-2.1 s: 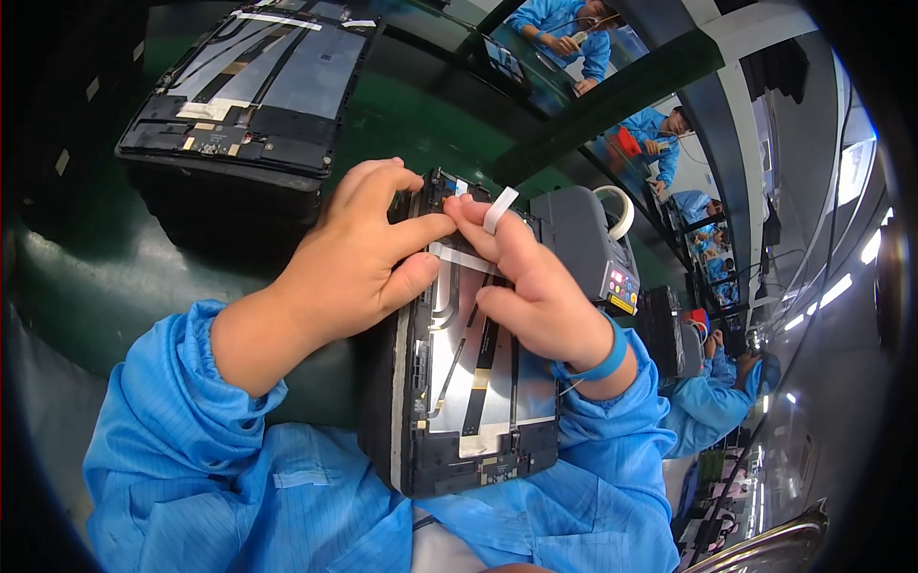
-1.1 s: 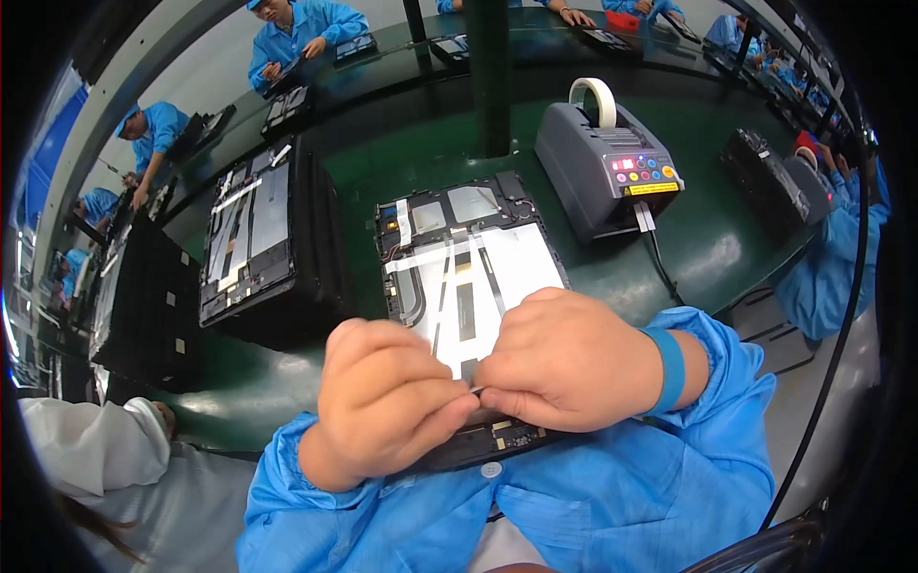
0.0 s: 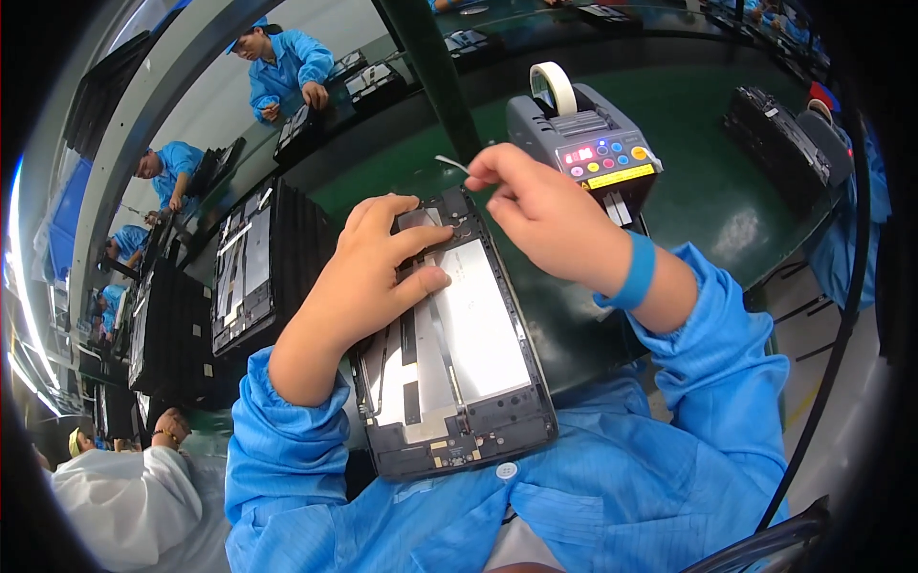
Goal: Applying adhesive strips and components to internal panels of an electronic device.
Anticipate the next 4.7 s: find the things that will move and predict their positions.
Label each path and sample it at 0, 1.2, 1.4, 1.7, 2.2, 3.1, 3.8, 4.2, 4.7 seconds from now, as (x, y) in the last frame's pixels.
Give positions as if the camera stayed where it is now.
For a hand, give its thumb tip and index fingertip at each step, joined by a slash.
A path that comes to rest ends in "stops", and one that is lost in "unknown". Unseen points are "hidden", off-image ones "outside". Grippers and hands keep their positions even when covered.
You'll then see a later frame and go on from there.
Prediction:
open tablet panel with silver backing: (448, 337) (453, 339) (448, 337) (453, 340) (455, 341) (438, 330) (213, 279) (234, 262) (228, 275)
short white tape strip: (452, 163) (433, 191) (415, 175) (453, 229) (460, 229) (468, 219) (215, 175) (245, 197) (249, 196)
left hand: (435, 278)/(443, 234) (444, 276)/(447, 228) (440, 274)/(442, 227) (442, 265)/(444, 227) (443, 225)/(436, 225) (381, 351)/(349, 271) (150, 357)/(176, 271) (176, 305)/(206, 263) (176, 346)/(176, 312)
right hand: (496, 207)/(480, 179) (505, 215)/(457, 191) (488, 214)/(450, 187) (456, 209)/(468, 208) (461, 213)/(476, 213) (542, 281)/(540, 235) (249, 278)/(271, 203) (246, 262)/(260, 231) (268, 243)/(284, 187)

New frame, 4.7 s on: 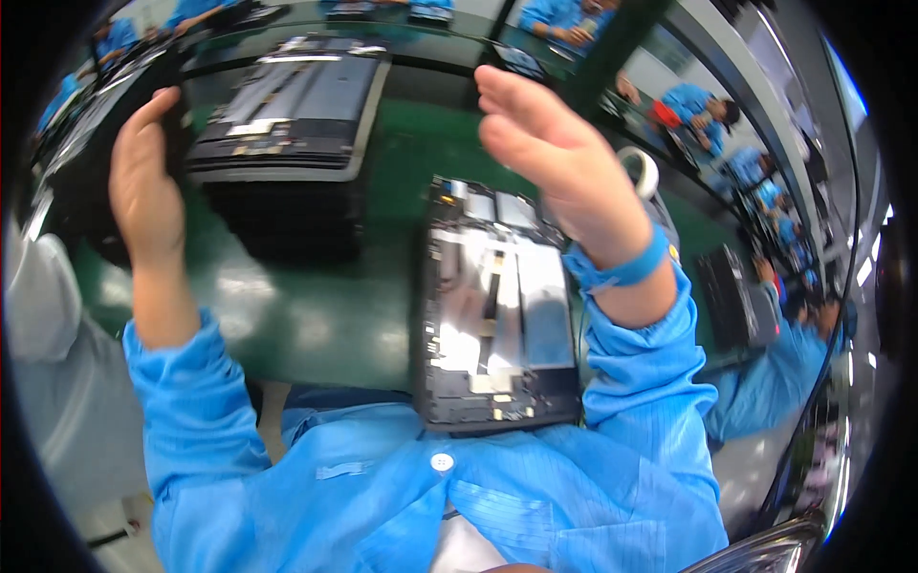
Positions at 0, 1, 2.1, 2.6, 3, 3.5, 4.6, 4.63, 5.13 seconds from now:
short white tape strip: hidden (563, 338) (444, 184) (449, 178) (466, 202) (458, 219) (464, 202) (464, 201) (462, 192)
short white tape strip: hidden (571, 332) (468, 174) (463, 157) (473, 172) (474, 166) (489, 143) (489, 147) (482, 210)
left hand: (165, 140)/(192, 99) (538, 348)/(545, 310) (435, 257)/(435, 230) (438, 258)/(440, 229) (436, 262)/(451, 224) (443, 260)/(448, 228) (438, 257)/(449, 227) (438, 257)/(450, 227) (439, 256)/(454, 219)
right hand: (494, 119)/(484, 82) (575, 334)/(572, 337) (473, 227)/(467, 192) (471, 218)/(468, 188) (481, 199)/(478, 186) (467, 218)/(474, 195) (480, 204)/(483, 189) (483, 206)/(482, 186) (488, 262)/(467, 220)

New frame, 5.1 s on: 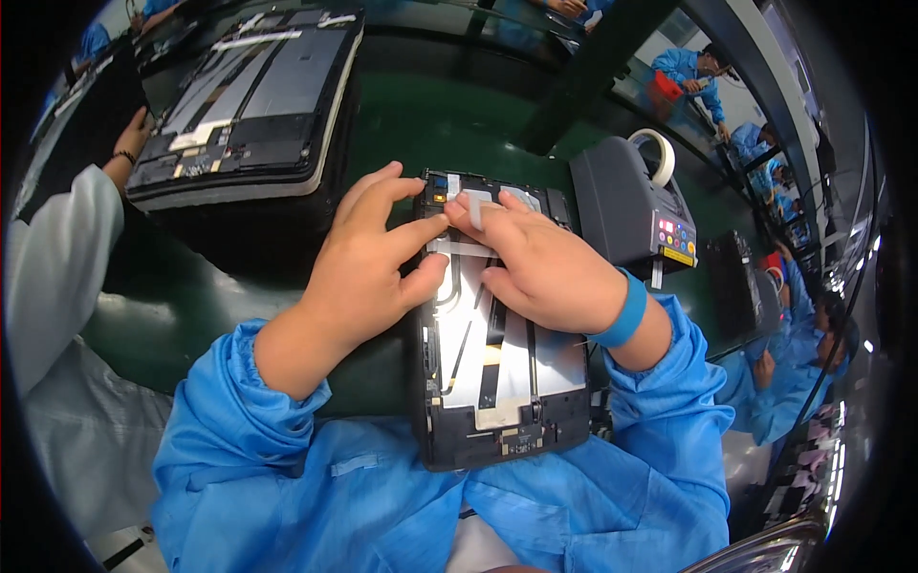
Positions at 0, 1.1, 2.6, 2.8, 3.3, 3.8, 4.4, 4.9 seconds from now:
open tablet panel with silver backing: (502, 327) (510, 333) (501, 358) (490, 356) (474, 353) (468, 346) (502, 380) (250, 50)
short white tape strip: (452, 188) hidden hidden hidden hidden hidden (444, 215) hidden
short white tape strip: (476, 209) (573, 284) (552, 216) (536, 242) (518, 246) (521, 240) (577, 261) outside
left hand: (428, 265)/(443, 220) (535, 258)/(562, 217) (507, 276)/(519, 245) (503, 272)/(514, 244) (512, 251)/(507, 239) (516, 252)/(510, 223) (478, 564)/(399, 323) unknown
right hand: (485, 269)/(459, 221) (543, 358)/(551, 291) (560, 275)/(568, 236) (554, 252)/(557, 244) (526, 238)/(535, 240) (528, 244)/(558, 249) (574, 427)/(562, 309) (282, 55)/(322, 40)

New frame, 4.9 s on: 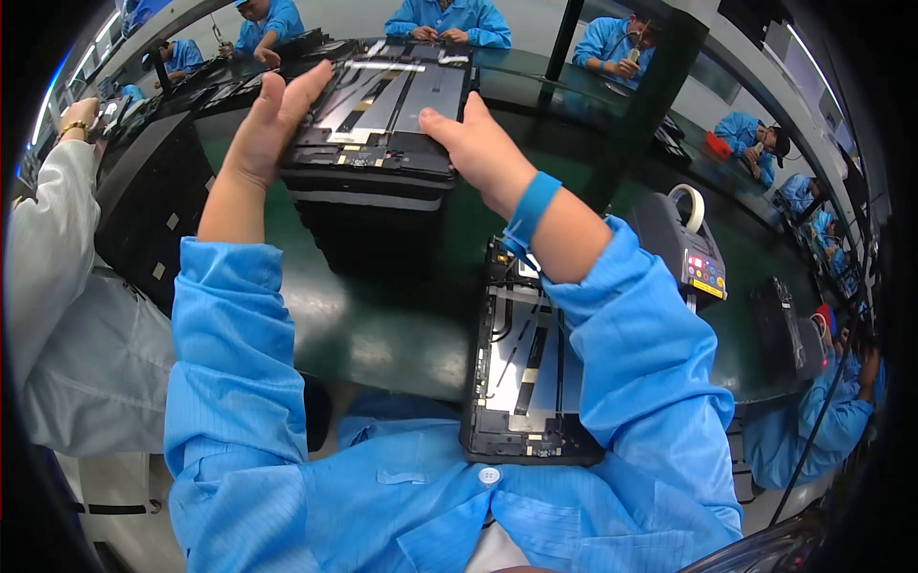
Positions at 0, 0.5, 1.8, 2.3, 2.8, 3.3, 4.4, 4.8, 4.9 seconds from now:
short white tape strip: (453, 59) (462, 89) (462, 89) hidden hidden hidden hidden hidden hidden
short white tape strip: hidden hidden (562, 387) (529, 243) (494, 223) (518, 257) stops
short white tape strip: hidden hidden (591, 364) (547, 232) (506, 209) (524, 233) stops
left hand: (247, 74)/(324, 72) (240, 175)/(286, 148) (535, 398)/(530, 393) (492, 296)/(489, 277) (489, 299)/(492, 279) (489, 294)/(506, 271) stops
right hand: (412, 116)/(432, 108) (594, 223)/(584, 179) (567, 395)/(572, 378) (539, 290)/(542, 261) (517, 260)/(515, 233) (530, 258)/(528, 245) (516, 254)/(527, 259) stops

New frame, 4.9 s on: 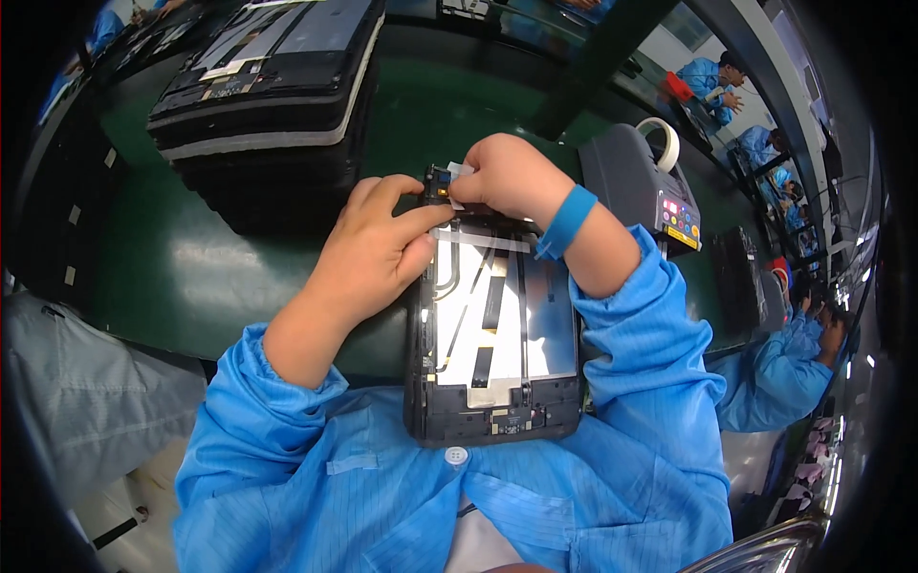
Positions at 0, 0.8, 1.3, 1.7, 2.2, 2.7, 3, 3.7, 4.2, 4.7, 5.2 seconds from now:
open tablet panel with silver backing: (496, 312) (487, 315) (487, 292) (487, 292) (486, 317) (478, 324) (471, 321) (479, 322) (475, 325) (488, 311) (470, 216)
short white tape strip: (458, 199) (464, 195) (464, 195) (464, 195) (464, 195) (464, 195) (464, 195) (464, 195) (464, 195) (464, 195) outside
short white tape strip: (460, 169) (464, 194) (484, 338) (570, 341) (567, 278) (572, 174) (542, 167) (527, 235) (527, 235) (539, 230) (575, 60)
left hand: (424, 241)/(442, 212) (415, 242)/(436, 210) (488, 356)/(484, 299) (547, 358)/(562, 336) (531, 253)/(552, 224) (516, 255)/(523, 229) (511, 254)/(529, 229) (503, 231)/(512, 221) (519, 236)/(511, 225) (436, 306)/(409, 222) (267, 356)/(319, 129)
right hand: (453, 193)/(474, 192) (489, 227)/(463, 209) (502, 342)/(504, 333) (571, 353)/(578, 343) (527, 359)/(550, 288) (545, 229)/(558, 191) (525, 223)/(528, 180) (534, 227)/(538, 228) (532, 231)/(544, 231) (567, 339)/(568, 291) (593, 318)/(569, 199)

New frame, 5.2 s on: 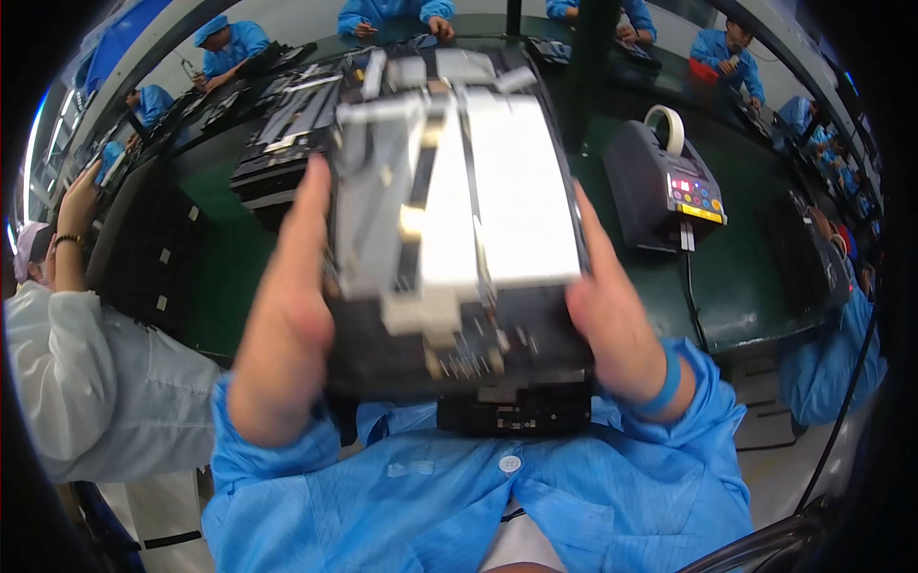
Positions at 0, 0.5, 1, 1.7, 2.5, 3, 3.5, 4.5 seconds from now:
open tablet panel with silver backing: (452, 215) (307, 101) (308, 109) stops
short white tape strip: hidden hidden hidden (627, 247) (585, 319) (445, 209) (457, 204) (472, 255)
short white tape strip: hidden hidden hidden (636, 244) (573, 297) (454, 201) (463, 182) (454, 226)
left hand: (298, 271)/(348, 174) (217, 90)/(268, 95) (239, 282)/(269, 227) (447, 340)/(449, 279) (458, 312)/(454, 269) (458, 268)/(455, 253) (459, 269)/(456, 257) (460, 272)/(466, 248)
right hand: (564, 279)/(558, 194) (338, 91)/(366, 92) (665, 213)/(659, 186) (627, 268)/(620, 274) (548, 319)/(552, 312) (482, 234)/(468, 207) (482, 226)/(474, 205) (477, 243)/(468, 231)

